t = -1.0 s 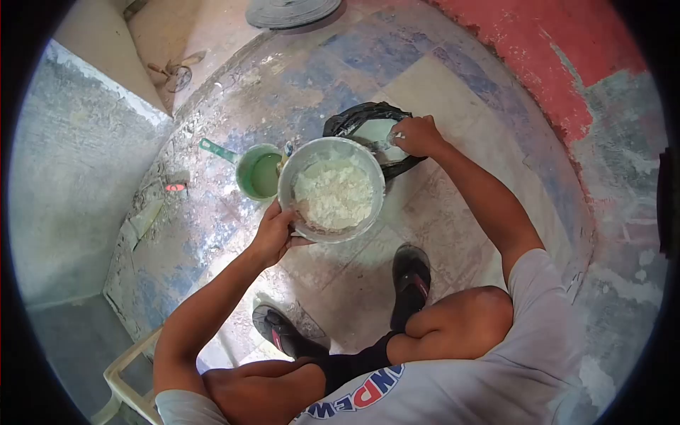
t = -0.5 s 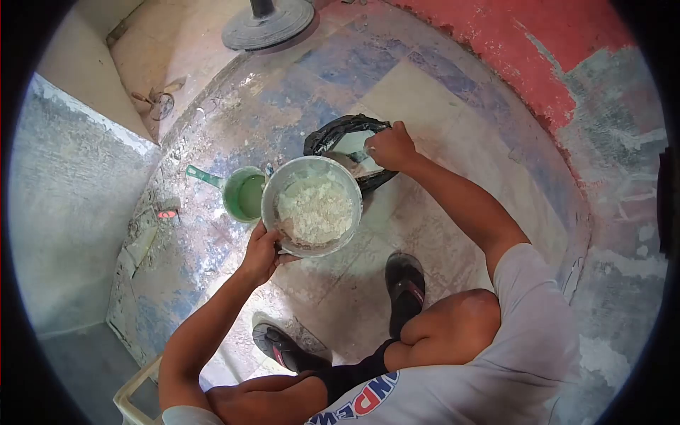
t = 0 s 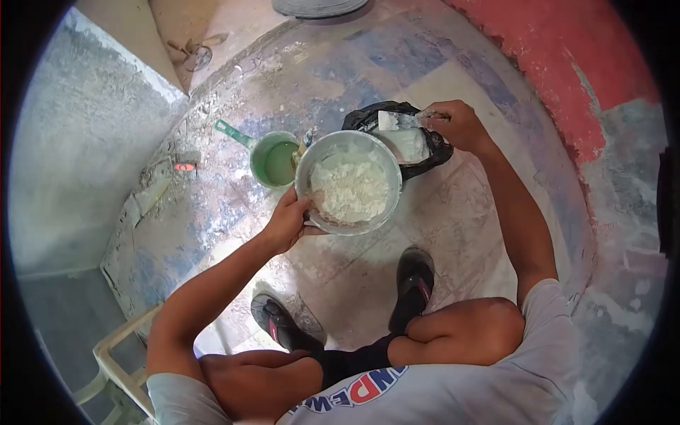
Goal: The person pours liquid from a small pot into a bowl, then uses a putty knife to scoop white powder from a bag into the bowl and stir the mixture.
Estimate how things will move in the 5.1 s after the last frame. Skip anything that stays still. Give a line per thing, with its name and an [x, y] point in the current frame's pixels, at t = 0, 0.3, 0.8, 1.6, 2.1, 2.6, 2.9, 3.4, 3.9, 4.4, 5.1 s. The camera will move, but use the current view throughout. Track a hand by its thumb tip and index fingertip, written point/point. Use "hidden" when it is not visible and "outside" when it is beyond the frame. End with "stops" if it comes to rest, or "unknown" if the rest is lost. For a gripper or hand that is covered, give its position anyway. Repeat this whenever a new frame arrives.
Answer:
metal putty knife: [406, 120] [371, 130] [364, 128] [363, 148] [356, 155] [358, 143] [347, 152] [347, 160] [342, 152] [356, 153] [371, 153]
right hand: [425, 124]/[427, 119] [392, 129]/[390, 119] [384, 127]/[384, 119] [390, 141]/[386, 141] [376, 140]/[379, 147] [379, 129]/[380, 135] [365, 140]/[373, 143] [359, 147]/[370, 149] [364, 143]/[371, 145] [375, 141]/[381, 144] [394, 152]/[397, 154]

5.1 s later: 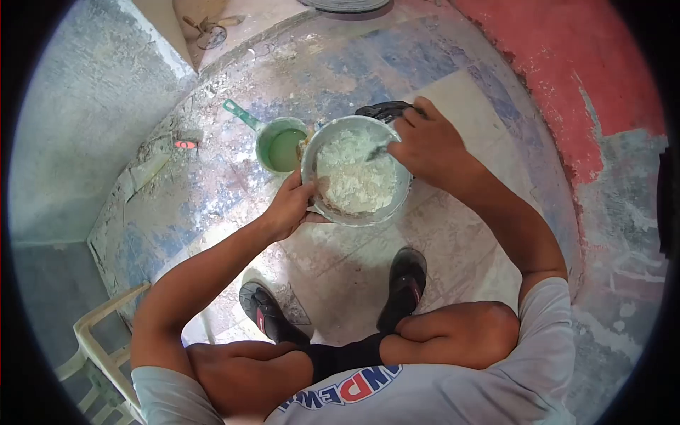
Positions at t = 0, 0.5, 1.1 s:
gray round mixing bowl: [356, 171] [351, 172] [347, 157]
metal putty knife: [384, 147] [382, 166] [368, 169]
left hand: [316, 189]/[323, 167] [312, 192]/[316, 167] [314, 188]/[311, 154]
right hand: [407, 148]/[409, 151] [404, 165]/[406, 168] [391, 176]/[397, 177]

